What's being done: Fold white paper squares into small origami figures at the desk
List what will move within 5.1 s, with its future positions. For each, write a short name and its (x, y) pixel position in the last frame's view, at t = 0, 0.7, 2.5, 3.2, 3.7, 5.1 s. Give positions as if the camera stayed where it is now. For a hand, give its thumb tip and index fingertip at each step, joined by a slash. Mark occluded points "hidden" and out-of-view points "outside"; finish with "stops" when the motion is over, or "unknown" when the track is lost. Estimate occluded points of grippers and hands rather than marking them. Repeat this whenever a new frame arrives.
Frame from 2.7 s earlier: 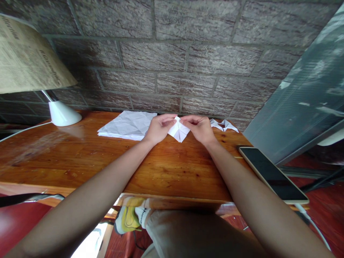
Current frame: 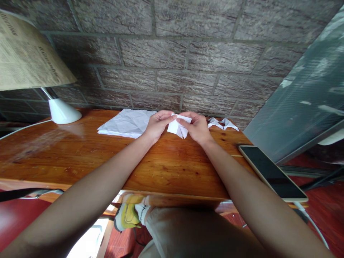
folded white paper square: (179, 126) (179, 124) (173, 113) (175, 115) (172, 115) (172, 112)

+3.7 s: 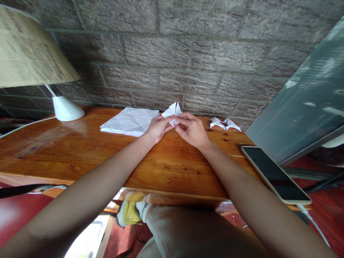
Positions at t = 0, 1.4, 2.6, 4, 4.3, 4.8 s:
right hand: (176, 125)/(170, 120) (175, 116)/(176, 121) (171, 121)/(171, 119) (172, 123)/(174, 117) (171, 125)/(174, 119) (168, 124)/(172, 117)

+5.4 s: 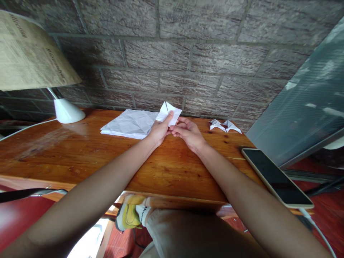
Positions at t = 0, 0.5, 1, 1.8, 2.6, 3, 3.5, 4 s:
folded white paper square: (169, 114) (175, 109) (178, 112) (181, 111) (186, 122) (179, 119) (176, 120) (173, 119)
left hand: (178, 113)/(177, 119) (180, 116)/(176, 123) (182, 118)/(176, 125) (179, 116)/(175, 127) (188, 126)/(185, 127) (179, 114)/(174, 120) (180, 117)/(178, 118) (172, 110)/(173, 115)
right hand: (169, 127)/(174, 119) (176, 118)/(178, 120) (178, 117)/(180, 124) (178, 118)/(181, 122) (186, 109)/(184, 117) (184, 116)/(185, 120) (179, 121)/(180, 120) (177, 123)/(177, 121)

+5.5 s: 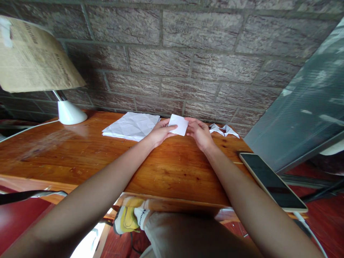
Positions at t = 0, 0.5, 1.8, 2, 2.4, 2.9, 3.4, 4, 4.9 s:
folded white paper square: (178, 125) (180, 125) (178, 121) (178, 120) (178, 123) (178, 128) (175, 132) stops
right hand: (187, 123)/(185, 119) (187, 120)/(188, 117) (180, 126)/(185, 121) (180, 125)/(186, 118) (181, 124)/(182, 124) (179, 124)/(180, 121) (178, 125)/(176, 127) (179, 126)/(180, 125) (179, 124)/(179, 122)

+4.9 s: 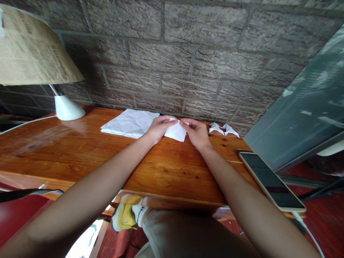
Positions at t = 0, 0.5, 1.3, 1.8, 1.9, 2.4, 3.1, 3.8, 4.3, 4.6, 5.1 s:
folded white paper square: (176, 130) (175, 128) (178, 128) (180, 126) (179, 125) (178, 128) (178, 124) (180, 126) (181, 129) (182, 124) (177, 126)
left hand: (180, 121)/(177, 120) (176, 117)/(175, 117) (178, 120)/(177, 117) (180, 125)/(178, 112) (179, 123)/(178, 113) (180, 120)/(178, 116) (179, 120)/(176, 119) (181, 127)/(179, 118) (181, 126)/(178, 123) (182, 126)/(178, 125) (177, 117)/(175, 116)
right hand: (179, 122)/(179, 121) (176, 125)/(177, 126) (180, 122)/(179, 119) (187, 117)/(187, 116) (186, 117)/(186, 116) (180, 122)/(183, 119) (180, 123)/(183, 118) (180, 122)/(183, 116) (178, 129)/(178, 118) (183, 125)/(181, 123) (180, 122)/(179, 119)

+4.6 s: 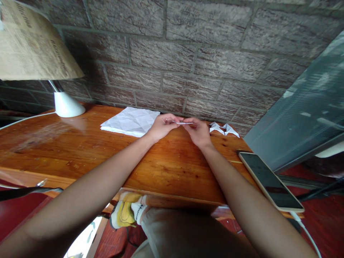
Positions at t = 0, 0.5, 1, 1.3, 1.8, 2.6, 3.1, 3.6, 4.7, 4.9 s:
folded white paper square: (183, 123) (177, 125) (174, 126) (173, 125) (172, 126) stops
left hand: (183, 125)/(179, 123) (178, 116)/(176, 115) (176, 114)/(174, 117) (177, 113)/(175, 116) (175, 114)/(173, 119) (177, 114)/(176, 114) (178, 114)/(177, 116) (179, 114)/(178, 117) (180, 116)/(177, 120) (182, 120)/(179, 119)
right hand: (183, 124)/(182, 122) (181, 121)/(180, 118) (180, 125)/(174, 121) (179, 125)/(172, 121) (177, 127)/(170, 123) (178, 120)/(173, 120) (175, 126)/(174, 125) stops

